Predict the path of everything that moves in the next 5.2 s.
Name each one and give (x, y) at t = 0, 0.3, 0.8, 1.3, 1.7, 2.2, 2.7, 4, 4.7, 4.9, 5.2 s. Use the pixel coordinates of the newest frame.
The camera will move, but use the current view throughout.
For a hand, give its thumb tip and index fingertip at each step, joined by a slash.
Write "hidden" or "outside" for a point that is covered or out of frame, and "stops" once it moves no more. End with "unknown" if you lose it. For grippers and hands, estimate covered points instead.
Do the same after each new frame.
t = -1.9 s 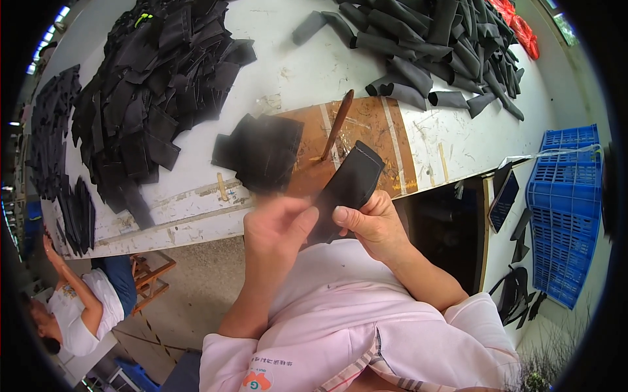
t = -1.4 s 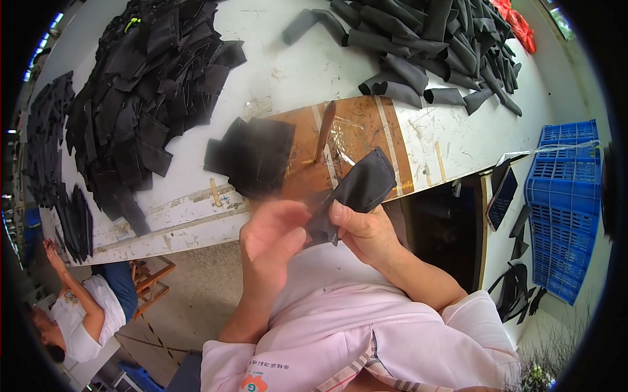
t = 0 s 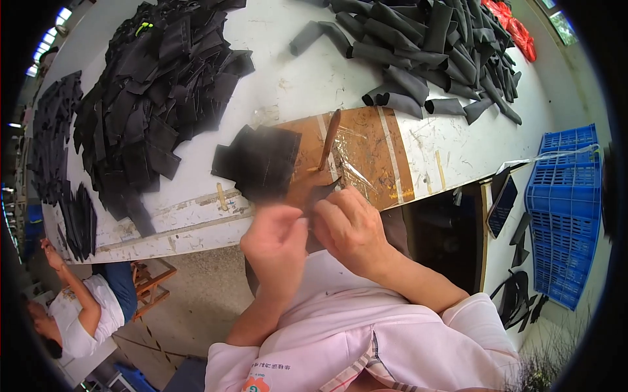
black fabric sleeve: (322, 199) (315, 209) (317, 196) (341, 207) (333, 213) (350, 254) (340, 136) (345, 147) (330, 140) (358, 141) (311, 150)
left hand: (297, 218)/(292, 212) (308, 237)/(306, 208) (316, 223)/(310, 201) (331, 218)/(331, 199) (325, 211)/(322, 202) (328, 258)/(360, 226) (306, 128)/(318, 102) (330, 140)/(317, 109) (294, 133)/(309, 103) (349, 152)/(327, 111) (282, 147)/(297, 125)
right hand: (324, 218)/(318, 206) (323, 224)/(325, 221) (335, 208)/(340, 217) (348, 201)/(355, 206) (340, 208)/(352, 216) (354, 226)/(357, 235) (355, 103)/(353, 133) (345, 118)/(340, 144) (339, 113)/(332, 136) (331, 122)/(331, 141) (314, 122)/(324, 146)

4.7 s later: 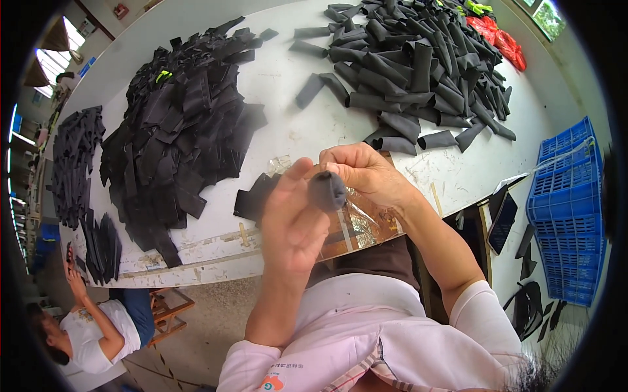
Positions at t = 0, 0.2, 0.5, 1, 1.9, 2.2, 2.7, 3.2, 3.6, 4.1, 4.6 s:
black fabric sleeve: (327, 191) (347, 191) (313, 199) (325, 194) (335, 177) (312, 199) (338, 182) (331, 189) (302, 197) (311, 199) (400, 23)
left hand: (298, 187)/(308, 162) (338, 202)/(321, 170) (290, 197)/(301, 178) (315, 201)/(305, 171) (338, 185)/(335, 167) (312, 198)/(332, 184) (339, 189)/(341, 184) (340, 192)/(339, 185) (250, 196)/(264, 187) (262, 194)/(280, 187) (240, 198)/(221, 188)
right hand: (331, 170)/(329, 186) (325, 178)/(328, 191) (313, 178)/(323, 194) (321, 173)/(324, 186) (330, 204)/(333, 191) (326, 211)/(335, 199) (331, 215)/(336, 201) (324, 210)/(329, 205) (327, 214)/(344, 202) (325, 217)/(341, 212) (404, 49)/(373, 77)

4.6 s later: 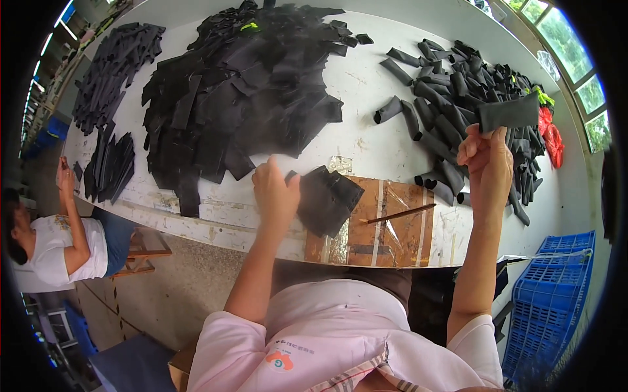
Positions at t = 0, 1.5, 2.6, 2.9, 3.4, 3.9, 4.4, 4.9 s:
black fabric sleeve: (322, 202) (370, 272) (356, 243) (352, 240) (359, 238) (373, 273) (391, 253) (378, 199)
left hand: (292, 178)/(278, 160) (355, 262)/(356, 262) (353, 262)/(351, 259) (349, 248)/(346, 241) (342, 250)/(346, 239) (374, 293)/(383, 261) (402, 242)/(398, 236) (371, 197)/(386, 184)
right hand: (502, 133)/(470, 139) (368, 271)/(371, 273) (361, 273)/(370, 259) (366, 256)/(370, 249) (367, 261)/(364, 267) (392, 271)/(391, 272) (417, 249)/(422, 251) (405, 198)/(400, 215)

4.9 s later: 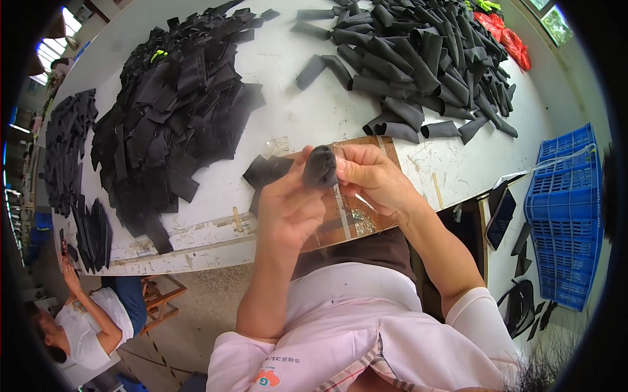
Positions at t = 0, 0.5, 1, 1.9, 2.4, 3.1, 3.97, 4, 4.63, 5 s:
black fabric sleeve: (320, 168) (324, 168) (324, 164) (313, 176) (375, 74) hidden hidden hidden hidden hidden
black fabric sleeve: (275, 191) (275, 191) (275, 191) (275, 191) (275, 191) (274, 191) (297, 246) (301, 251) (337, 226) (326, 238)
left hand: (299, 171)/(312, 149) (321, 174)/(319, 160) (334, 169)/(332, 150) (276, 169)/(289, 164) (248, 159)/(248, 149) (272, 188)/(266, 189) (275, 238)/(278, 235) (279, 248)/(282, 246) (323, 243)/(322, 239) (313, 236)/(309, 233)
right hand: (334, 157)/(340, 178) (340, 150)/(344, 150) (325, 192)/(334, 176) (331, 196)/(346, 189) (378, 95)/(364, 133) (317, 225)/(324, 231) (315, 239)/(320, 234) (313, 243)/(317, 235) (350, 230)/(345, 223) (326, 271)/(334, 233)

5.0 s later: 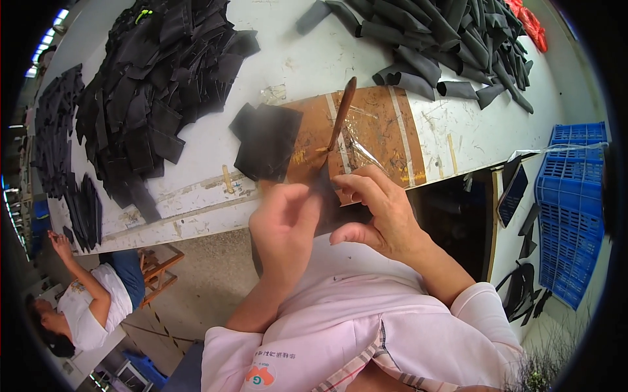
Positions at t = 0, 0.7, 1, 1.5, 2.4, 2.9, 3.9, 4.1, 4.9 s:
black fabric sleeve: (329, 201) (331, 174) (330, 170) (340, 207) (331, 165) (346, 127) (346, 126) (341, 130) (303, 129)
left hand: (313, 198)/(308, 194) (307, 206)/(300, 181) (290, 197)/(285, 180) (320, 214)/(320, 187) (289, 138)/(321, 94) (322, 121)/(318, 110) (368, 131)/(357, 105) (368, 127)/(361, 90) (221, 123)/(242, 108)
right hand: (328, 240)/(339, 195) (332, 198)/(334, 201) (336, 180)/(334, 199) (360, 197)/(362, 198) (346, 87)/(339, 125) (358, 143)/(366, 110) (335, 149)/(336, 137) (341, 148)/(346, 140) (339, 158)/(357, 138)

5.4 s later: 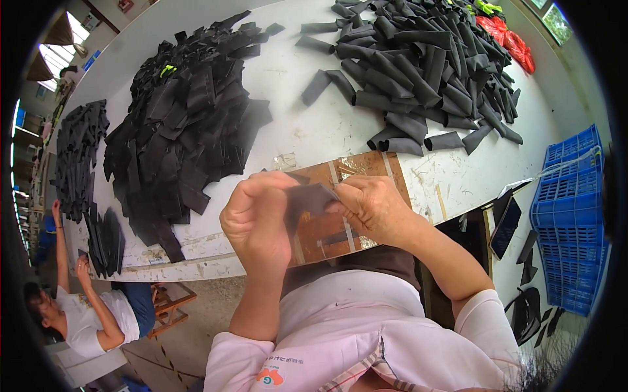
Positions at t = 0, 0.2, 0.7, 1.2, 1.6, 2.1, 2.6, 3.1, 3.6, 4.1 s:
black fabric sleeve: (309, 200) (392, 69) hidden hidden hidden hidden hidden hidden hidden hidden
black fabric sleeve: (284, 204) (284, 204) (291, 198) (255, 211) (285, 249) (337, 254) (354, 228) (346, 227) (330, 232) (319, 229)
left hand: (276, 192)/(283, 190) (263, 186)/(264, 177) (285, 201)/(281, 199) (244, 204)/(247, 201) (275, 232)/(277, 229) (334, 250)/(331, 241) (316, 248)/(307, 236) (333, 233)/(334, 233) (330, 245)/(324, 242) (334, 238)/(332, 230)
right hand: (336, 210)/(350, 205) (387, 97)/(369, 140) (447, 331)/(435, 321) unknown

